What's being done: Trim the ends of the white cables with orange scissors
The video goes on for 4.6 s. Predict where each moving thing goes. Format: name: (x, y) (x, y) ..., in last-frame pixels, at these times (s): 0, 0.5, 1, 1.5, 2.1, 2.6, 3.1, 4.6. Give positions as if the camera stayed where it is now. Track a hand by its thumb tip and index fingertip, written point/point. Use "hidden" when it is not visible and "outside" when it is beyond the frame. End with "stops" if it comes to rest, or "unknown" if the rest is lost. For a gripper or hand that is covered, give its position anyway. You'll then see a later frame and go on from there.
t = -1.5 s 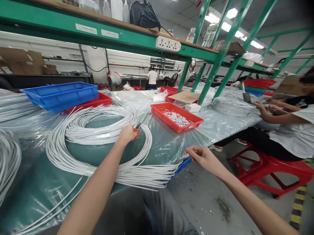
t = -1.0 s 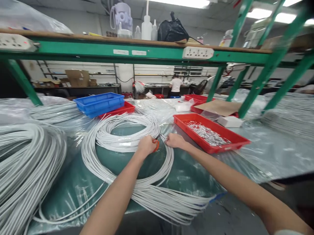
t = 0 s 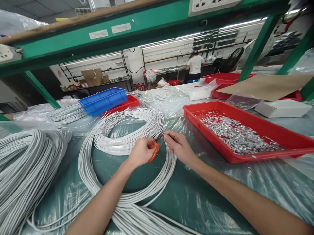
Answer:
orange-handled scissors: (155, 146) (155, 146) (154, 148) (153, 148) (148, 138) (147, 139) (151, 140) (154, 148)
white cable: (174, 157) (175, 156) (175, 155) (176, 162) (175, 164) (174, 161) (175, 160) (176, 156)
left hand: (160, 146)/(152, 151) (164, 147)/(155, 153) (164, 148)/(156, 155) (166, 149)/(161, 156) (161, 137)/(157, 139) (160, 139)/(154, 148) (161, 138)/(158, 141) (164, 149)/(154, 157)
right hand: (163, 134)/(162, 139) (163, 136)/(163, 142) (163, 135)/(164, 141) (167, 136)/(165, 141) (161, 139)/(161, 145) (160, 141)/(159, 147) (160, 140)/(160, 144) (164, 136)/(164, 140)

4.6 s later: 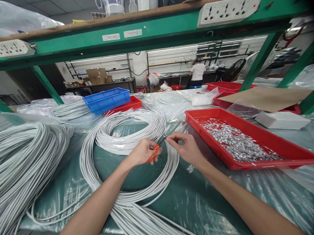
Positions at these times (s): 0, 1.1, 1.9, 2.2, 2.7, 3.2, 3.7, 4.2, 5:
orange-handled scissors: (156, 149) (151, 140) (154, 143) (156, 146) (156, 148) (157, 148) (157, 149) (158, 149) (155, 141)
white cable: (178, 159) (176, 169) (176, 159) (176, 158) (176, 158) (177, 158) (179, 160) (178, 169) (178, 169)
left hand: (166, 151)/(157, 158) (164, 140)/(159, 148) (162, 144)/(158, 149) (161, 148)/(156, 153) (163, 151)/(156, 156) (161, 151)/(156, 157) (163, 153)/(157, 159) (166, 152)/(160, 159) (167, 143)/(162, 144)
right hand: (167, 138)/(167, 142) (165, 142)/(164, 149) (168, 137)/(165, 139) (167, 136)/(165, 140) (167, 137)/(166, 142) (166, 138)/(168, 147) (166, 139)/(168, 144) (169, 139)/(171, 145) (165, 142)/(165, 149)

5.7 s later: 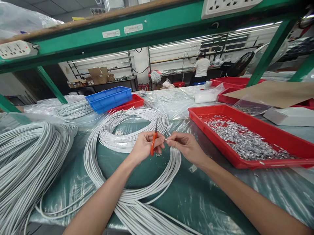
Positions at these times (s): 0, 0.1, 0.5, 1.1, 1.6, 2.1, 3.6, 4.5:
orange-handled scissors: (155, 137) (155, 138) (160, 144) (159, 145) (161, 147) (156, 141) (159, 145) (159, 145)
left hand: (166, 140)/(164, 143) (165, 141)/(162, 143) (161, 148)/(158, 152) (158, 149)/(155, 152) (162, 152)/(161, 156) (168, 140)/(164, 146) (161, 147)/(155, 151) (159, 149)/(158, 154)
right hand: (167, 140)/(168, 145) (169, 137)/(168, 140) (170, 134)/(169, 137) (169, 137)/(169, 141) (171, 137)/(175, 143) (171, 136)/(171, 143) (172, 131)/(170, 137) (169, 135)/(170, 141)

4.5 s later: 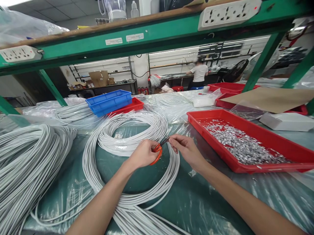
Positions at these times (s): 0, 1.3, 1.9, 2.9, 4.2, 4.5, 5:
orange-handled scissors: (158, 148) (159, 152) (154, 141) (155, 142) (156, 143) (156, 146) (155, 147)
white cable: (179, 161) (180, 171) (179, 175) (181, 173) (181, 185) (177, 178) (176, 172)
left hand: (159, 153)/(157, 157) (165, 157)/(164, 162) (168, 142)/(162, 146) (168, 144)/(162, 147) (168, 142)/(162, 153) (164, 148)/(160, 152) (158, 148)/(155, 153)
right hand: (168, 138)/(170, 144) (172, 140)/(171, 148) (167, 144)/(166, 150) (165, 144)/(172, 155) (171, 148)/(182, 158) (168, 142)/(175, 152) (163, 143)/(165, 148)

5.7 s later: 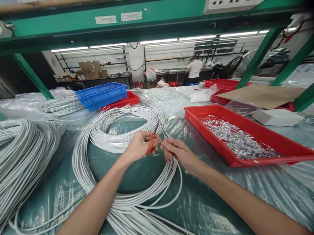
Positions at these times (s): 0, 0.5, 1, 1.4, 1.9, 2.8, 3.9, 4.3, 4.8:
orange-handled scissors: (152, 140) (152, 140) (156, 143) (157, 144) (157, 146) (157, 149) (153, 139) (154, 139) (159, 147)
white cable: (181, 174) (180, 169) (181, 162) (182, 161) (183, 162) (183, 167) (182, 172) (183, 168) (189, 171)
left hand: (165, 141)/(161, 145) (165, 139)/(159, 145) (161, 141)/(149, 146) (165, 147)/(152, 151) (167, 150)/(156, 155) (170, 149)/(158, 158) (168, 138)/(160, 148) (164, 140)/(158, 146) (155, 152)/(156, 156)
right hand: (161, 142)/(162, 150) (165, 139)/(165, 147) (170, 133)/(169, 140) (170, 134)/(167, 139) (169, 137)/(167, 143) (170, 137)/(171, 142) (164, 143)/(164, 153) (164, 143)/(165, 152) (164, 147)/(168, 154)

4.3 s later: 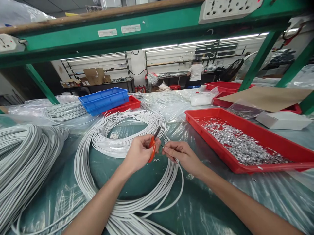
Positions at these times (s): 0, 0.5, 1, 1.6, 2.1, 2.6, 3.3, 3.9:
orange-handled scissors: (153, 144) (159, 152) (161, 159) (159, 155) (164, 163) (162, 160) (152, 152) (153, 148)
white cable: (182, 174) (188, 176) (188, 181) (189, 177) (188, 180) (188, 177) (184, 169) (190, 160)
left hand: (163, 145)/(157, 151) (154, 156)/(156, 161) (155, 162)/(153, 164) (157, 160)/(156, 164) (157, 164)/(157, 166) (155, 164)/(155, 165) (156, 155)/(151, 159) (156, 147)/(150, 153)
right hand: (163, 148)/(164, 156) (163, 152)/(167, 159) (165, 161)/(165, 167) (162, 156)/(168, 164) (165, 161)/(171, 168) (163, 163)/(168, 167) (164, 146)/(168, 154) (185, 138)/(182, 134)

